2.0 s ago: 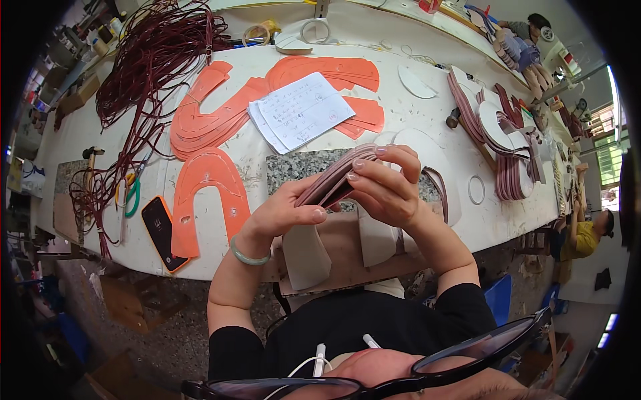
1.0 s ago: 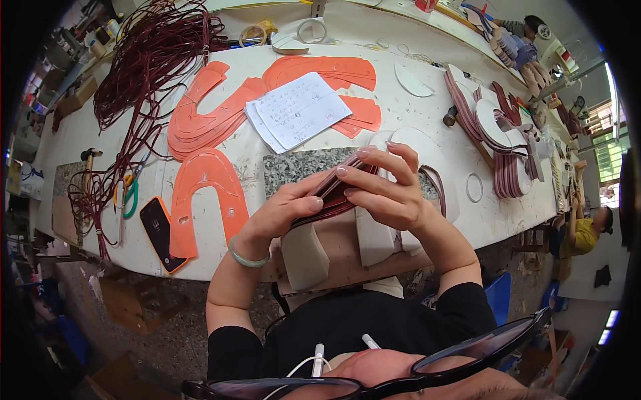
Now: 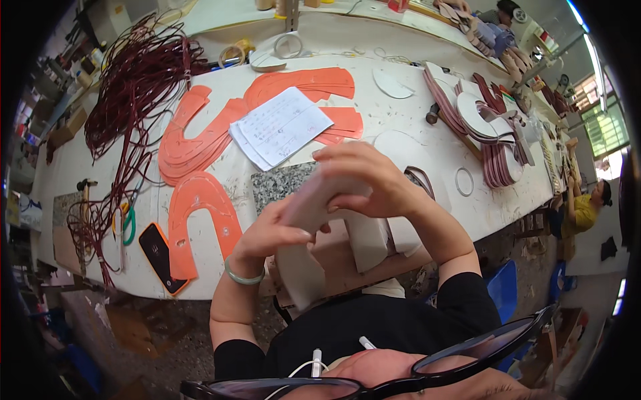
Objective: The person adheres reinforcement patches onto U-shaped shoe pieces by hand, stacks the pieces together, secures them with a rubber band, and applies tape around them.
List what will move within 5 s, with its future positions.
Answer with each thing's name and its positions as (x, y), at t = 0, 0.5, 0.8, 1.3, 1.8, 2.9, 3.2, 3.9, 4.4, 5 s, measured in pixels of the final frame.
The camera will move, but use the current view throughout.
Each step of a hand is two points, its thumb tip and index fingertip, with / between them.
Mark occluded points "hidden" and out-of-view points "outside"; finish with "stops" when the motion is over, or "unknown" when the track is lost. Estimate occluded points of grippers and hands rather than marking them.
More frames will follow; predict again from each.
thick stack of white U-shaped shoe pieces: (319, 202) (320, 180) (320, 208) (324, 209) (331, 218) (319, 203) (315, 207) (311, 219) (234, 199) (245, 215)
thin white tape ring: (464, 181) (455, 173) (469, 170) (455, 210) (423, 230) (309, 150) (328, 165) (347, 203) (493, 245) (312, 172)
clear plastic backing film: hidden hidden hidden hidden hidden hidden (307, 196) (305, 208) (437, 283) (327, 239)
left hand: (307, 235)/(324, 198) (264, 175)/(285, 173) (238, 209)/(288, 191) (273, 199)/(255, 177) (372, 237)/(383, 219) (297, 200)/(268, 172) (291, 201)/(272, 179) (275, 181)/(282, 170) (173, 178)/(182, 177) (244, 186)/(245, 165)
right hand: (335, 203)/(319, 167) (452, 176)/(453, 172) (463, 180)/(460, 181) (433, 209)/(429, 198) (432, 207)/(391, 192) (287, 176)/(282, 157) (295, 180)/(296, 174) (306, 197)/(296, 197) (475, 270)/(475, 268) (275, 207)/(286, 189)

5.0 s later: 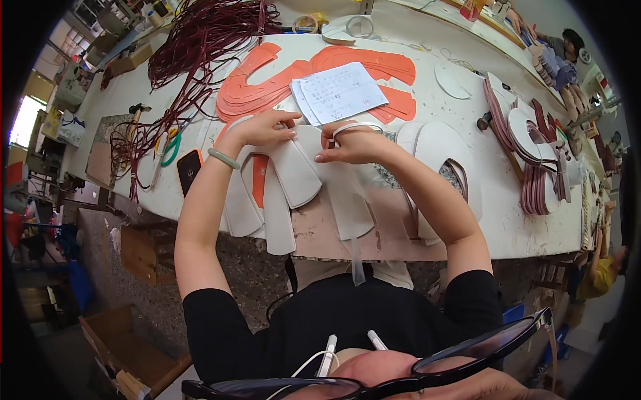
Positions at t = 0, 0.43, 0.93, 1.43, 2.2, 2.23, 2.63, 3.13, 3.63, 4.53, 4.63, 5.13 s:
thick stack of white U-shaped shoe pieces: (285, 165) (273, 149) (271, 151) (274, 149) (317, 167) (318, 168) (318, 177) (311, 174) (307, 163) (340, 172) (342, 171) (341, 178)
thin white tape ring: (358, 128) (357, 144) (437, 202) (470, 231) (493, 250) (493, 250) (485, 244) (468, 244) (453, 234) (403, 115) (404, 118) (405, 151)
clear plastic backing film: (356, 205) (348, 212) (371, 232) (399, 245) (423, 267) (424, 267) (422, 269) (410, 271) (395, 265) (368, 206) (369, 207) (357, 200)
left hand: (291, 137)/(298, 121) (245, 142)/(239, 117) (244, 145)/(236, 125) (238, 140)/(227, 116) (292, 155)/(289, 122) (291, 155)/(289, 121) (287, 167)/(290, 152) (290, 165)/(290, 134) (270, 141)/(268, 108) (342, 138)/(344, 131) (348, 141)/(348, 131) (340, 123)/(347, 133)
right hand: (316, 160)/(331, 148) (315, 187)/(334, 176) (394, 234)/(405, 221) (434, 250)/(443, 241) (470, 271)/(471, 258) (473, 270)/(473, 258) (461, 267)/(460, 253) (446, 272)/(444, 256) (428, 267)/(422, 246) (355, 129)/(349, 129) (355, 134)/(351, 132) (365, 137)/(359, 131)

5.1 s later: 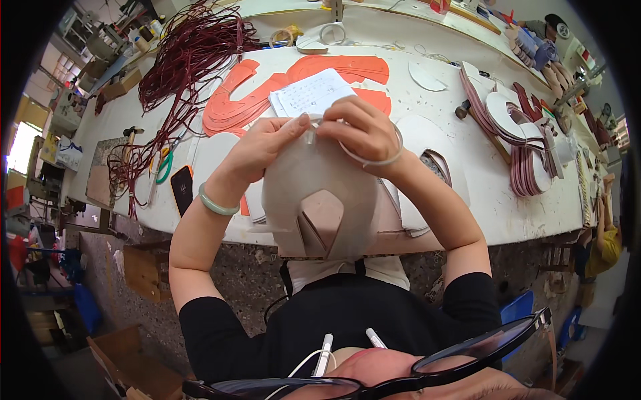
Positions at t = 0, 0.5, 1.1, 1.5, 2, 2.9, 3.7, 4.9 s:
thick stack of white U-shaped shoe pieces: (319, 178) (276, 175) (176, 166) (240, 156) stops
thin stack of white U-shaped shoe pieces: (426, 143) (426, 143) (426, 143) (426, 143) (421, 141) (438, 153) (281, 108) hidden
thin stack of white U-shaped shoe pieces: (393, 192) (393, 192) (393, 192) (393, 192) (393, 192) (393, 192) (393, 192) (436, 164)
thin white tape ring: (372, 144) (361, 202) (524, 241) (494, 196) (478, 147) (471, 147) (545, 279) (469, 114)
clear plastic backing film: (330, 195) (299, 217) (466, 273) (464, 238) (451, 203) (439, 194) (497, 306) (441, 194)
left hand: (308, 125)/(318, 135) (257, 129)/(268, 132) (116, 127)/(134, 125) (288, 105)/(281, 91) (413, 129)/(402, 112) (413, 114)/(420, 120) (254, 52)/(268, 61) (425, 125)/(429, 121)
right hand: (332, 135)/(325, 130) (316, 193)/(313, 193) (504, 246)/(509, 240) (466, 212)/(466, 206) (448, 159)/(445, 154) (442, 134)/(438, 129) (527, 285)/(528, 280) (433, 124)/(421, 116)

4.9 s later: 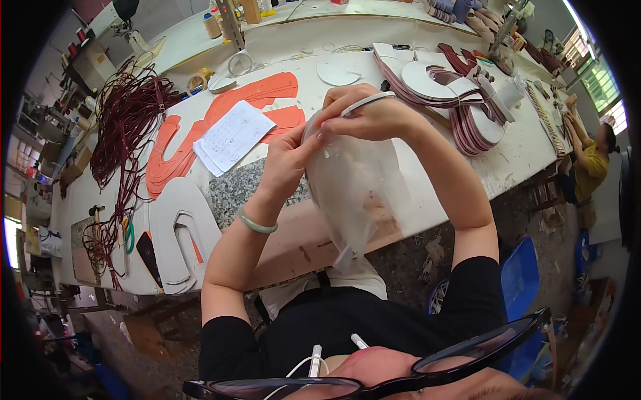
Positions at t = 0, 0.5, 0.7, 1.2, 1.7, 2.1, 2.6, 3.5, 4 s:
thick stack of white U-shaped shoe pieces: (183, 210) (183, 210) (183, 210) (183, 210) (183, 210) (183, 210) (183, 210) (183, 210) (148, 243)
thin stack of white U-shaped shoe pieces: hidden hidden hidden hidden hidden hidden hidden (186, 223) (172, 214)
thin stack of white U-shaped shoe pieces: (346, 165) (325, 177) (310, 185) (287, 164) (278, 174) (278, 174) (281, 166) (189, 212) (175, 219)
thin white tape ring: (367, 101) (351, 140) (327, 149) (513, 247) (436, 250) (486, 229) (442, 173) (403, 162) (377, 156)
clear plastic backing film: (356, 195) (338, 207) (309, 221) (454, 273) (397, 276) (408, 293) hidden hidden hidden
left hand: (321, 132)/(330, 124) (292, 145)/(305, 138) (274, 139)/(292, 143) (252, 143)/(258, 147) (402, 276)/(406, 267) (397, 282)/(409, 225) (265, 156)/(254, 136) (175, 218)/(158, 201) (163, 226)/(148, 205)
right hand: (329, 127)/(317, 124) (321, 148)/(312, 144) (299, 154)/(295, 151) (488, 258)/(494, 256) (394, 237)/(401, 234) (475, 217)/(452, 214) (411, 159)/(406, 148) (335, 148)/(344, 134) (176, 210)/(168, 191)

